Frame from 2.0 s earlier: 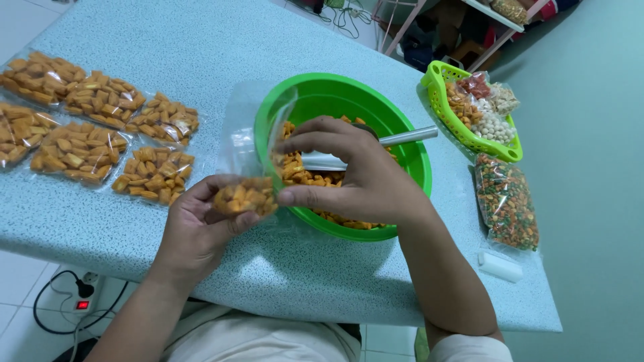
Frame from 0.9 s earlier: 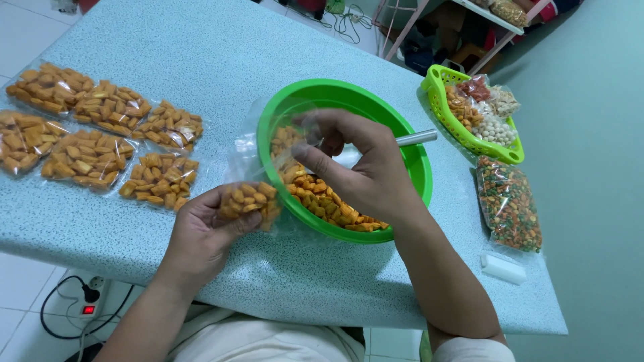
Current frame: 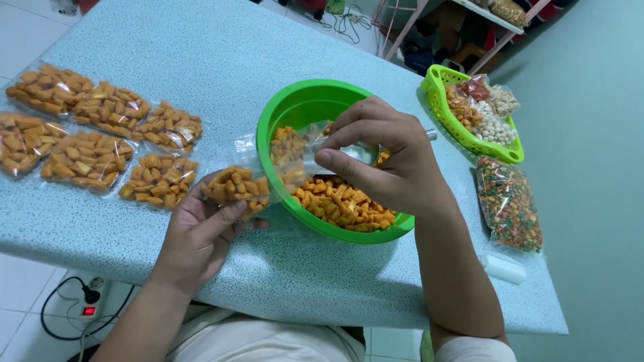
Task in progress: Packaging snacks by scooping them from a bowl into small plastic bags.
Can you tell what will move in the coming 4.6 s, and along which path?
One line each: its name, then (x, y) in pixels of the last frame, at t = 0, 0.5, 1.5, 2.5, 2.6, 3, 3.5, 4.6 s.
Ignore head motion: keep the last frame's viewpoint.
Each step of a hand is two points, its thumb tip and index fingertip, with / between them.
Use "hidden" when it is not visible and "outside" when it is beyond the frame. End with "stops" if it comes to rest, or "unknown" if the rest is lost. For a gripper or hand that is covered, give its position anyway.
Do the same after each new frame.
clear plastic bag of orange snacks: (245, 186) (242, 190) (239, 196) (237, 196) (235, 197) (236, 197) (237, 199) (241, 201)
metal scoop: (342, 154) (342, 154) (342, 154) (343, 150) (355, 144) (342, 120) (335, 128) (335, 154)
left hand: (242, 206)/(237, 179) (237, 198)/(238, 181) (226, 190)/(241, 170) (223, 191)/(233, 174) (222, 190)/(232, 173) (223, 190)/(233, 175) (224, 192)/(235, 175) (228, 193)/(241, 181)
right hand: (320, 159)/(321, 154) (314, 161)/(305, 153) (317, 151)/(309, 133) (367, 144)/(365, 125) (385, 132)/(376, 117) (367, 115)/(360, 94) (360, 121)/(354, 100) (360, 145)/(353, 131)

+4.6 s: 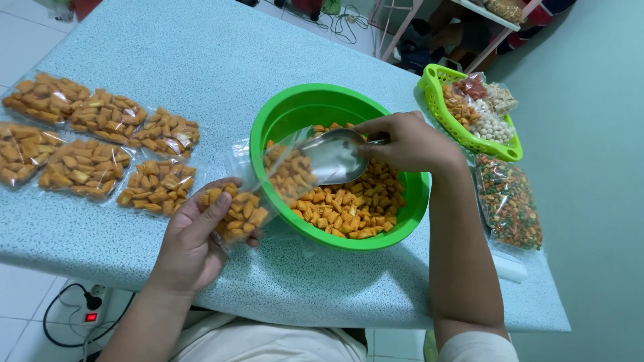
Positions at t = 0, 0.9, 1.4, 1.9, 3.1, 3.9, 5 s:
clear plastic bag of orange snacks: (240, 206) (235, 206) (234, 207) (235, 208) (235, 206) (230, 203) (220, 197)
metal scoop: (333, 157) (353, 147) (369, 130) (372, 131) (371, 132) (379, 134) (365, 150)
left hand: (226, 199)/(239, 186) (220, 196)/(231, 183) (218, 198)/(227, 183) (223, 197)/(232, 183) (227, 197)/(235, 183) (203, 189)/(226, 181) (220, 213)/(211, 177)
right hand: (358, 147)/(350, 133) (387, 138)/(379, 120) (409, 126)/(398, 107) (419, 123)/(403, 102) (418, 128)/(413, 93) (422, 122)/(407, 104) (306, 183)/(316, 109)

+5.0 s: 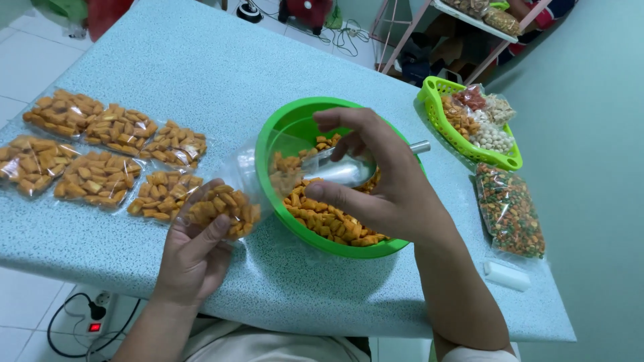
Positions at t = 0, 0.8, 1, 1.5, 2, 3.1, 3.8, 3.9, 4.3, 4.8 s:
clear plastic bag of orange snacks: (227, 206) (255, 212) (248, 205) (275, 199) (310, 164) (327, 172) (319, 172) (318, 171) (319, 169) (317, 176)
left hand: (227, 221)/(219, 187) (252, 230)/(246, 199) (246, 226)/(235, 186) (270, 216)/(266, 182) (313, 177)/(314, 153) (312, 180)/(314, 164) (316, 199)/(309, 159) (316, 200)/(309, 160) (317, 198)/(307, 157) (312, 191)/(310, 159)
right hand: (310, 192)/(319, 122) (315, 170)/(307, 162) (304, 201)/(313, 110) (292, 210)/(287, 197) (321, 178)/(312, 158) (337, 187)/(325, 159) (334, 187)/(328, 162) (336, 182)/(328, 163) (340, 182)/(326, 155) (342, 188)/(331, 153)

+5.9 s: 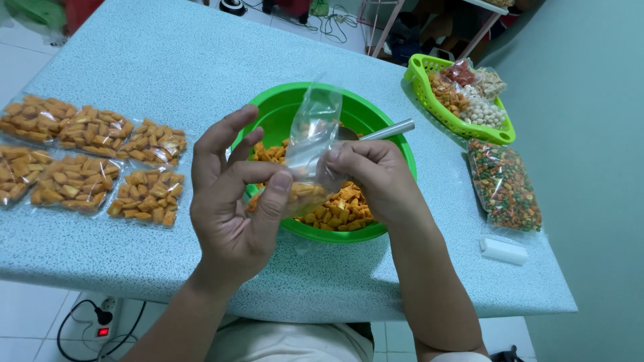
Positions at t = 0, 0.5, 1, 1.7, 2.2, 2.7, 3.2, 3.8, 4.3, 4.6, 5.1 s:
clear plastic bag of orange snacks: (295, 188) (287, 194) (286, 185) (293, 163) (283, 156) (137, 125) (83, 135) (172, 152) (140, 147) (125, 145) (176, 193)
left hand: (279, 176)/(289, 176) (256, 171)/(263, 181) (249, 149)/(263, 158) (287, 200)/(282, 156) (281, 189)/(272, 156) (142, 147)/(130, 130) (99, 148)/(80, 140) (178, 169)/(170, 156) (146, 162)/(132, 142) (122, 162)/(115, 151) (181, 205)/(176, 197)
right hand: (332, 156)/(325, 165) (330, 178)/(302, 171) (288, 214)/(287, 187) (307, 182)/(298, 142) (310, 179)/(300, 158) (317, 163)/(308, 142) (288, 182)/(286, 169) (278, 199)/(277, 180) (278, 200)/(277, 182) stops

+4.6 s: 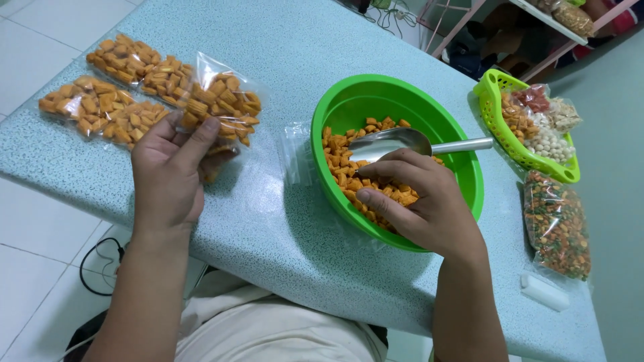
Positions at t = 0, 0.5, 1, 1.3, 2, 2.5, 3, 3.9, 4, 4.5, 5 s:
clear plastic bag of orange snacks: (221, 106) (255, 163) (251, 176) (257, 176) (254, 170) stops
empty clear plastic bag: hidden hidden hidden hidden (291, 139) (320, 76) (447, 76) (390, 100) (391, 99) stops
left hand: (213, 121)/(205, 108) (254, 175)/(247, 165) (249, 189)/(226, 162) (248, 179)/(248, 171) (286, 164)/(277, 162) (301, 89)/(308, 94) (420, 85)/(416, 82) (366, 117)/(378, 83) (373, 116)/(390, 69) (389, 79)/(386, 82) (396, 82)/(392, 86)
right hand: (360, 194)/(360, 176) (358, 195)/(358, 179) (359, 197)/(359, 179) (379, 183)/(379, 168) (434, 146)/(436, 137) (432, 147)/(436, 125) (471, 77)/(456, 88) (434, 116)/(420, 109) (432, 115)/(418, 108) (437, 112)/(425, 105) (438, 110)/(427, 102)

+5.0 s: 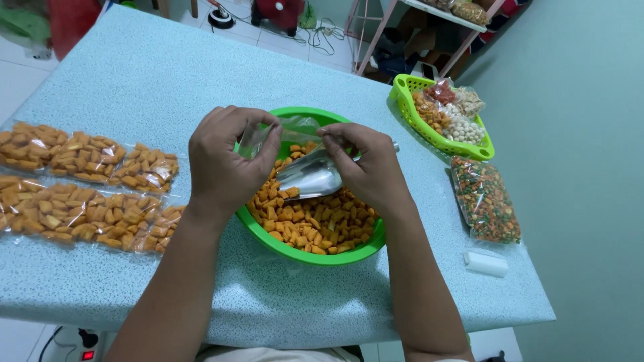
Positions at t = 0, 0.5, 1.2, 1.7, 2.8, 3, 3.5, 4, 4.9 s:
right hand: (326, 137)/(316, 132) (324, 139)/(316, 133) (327, 139)/(316, 134) (316, 144)/(321, 137) (353, 123)/(337, 114) stops

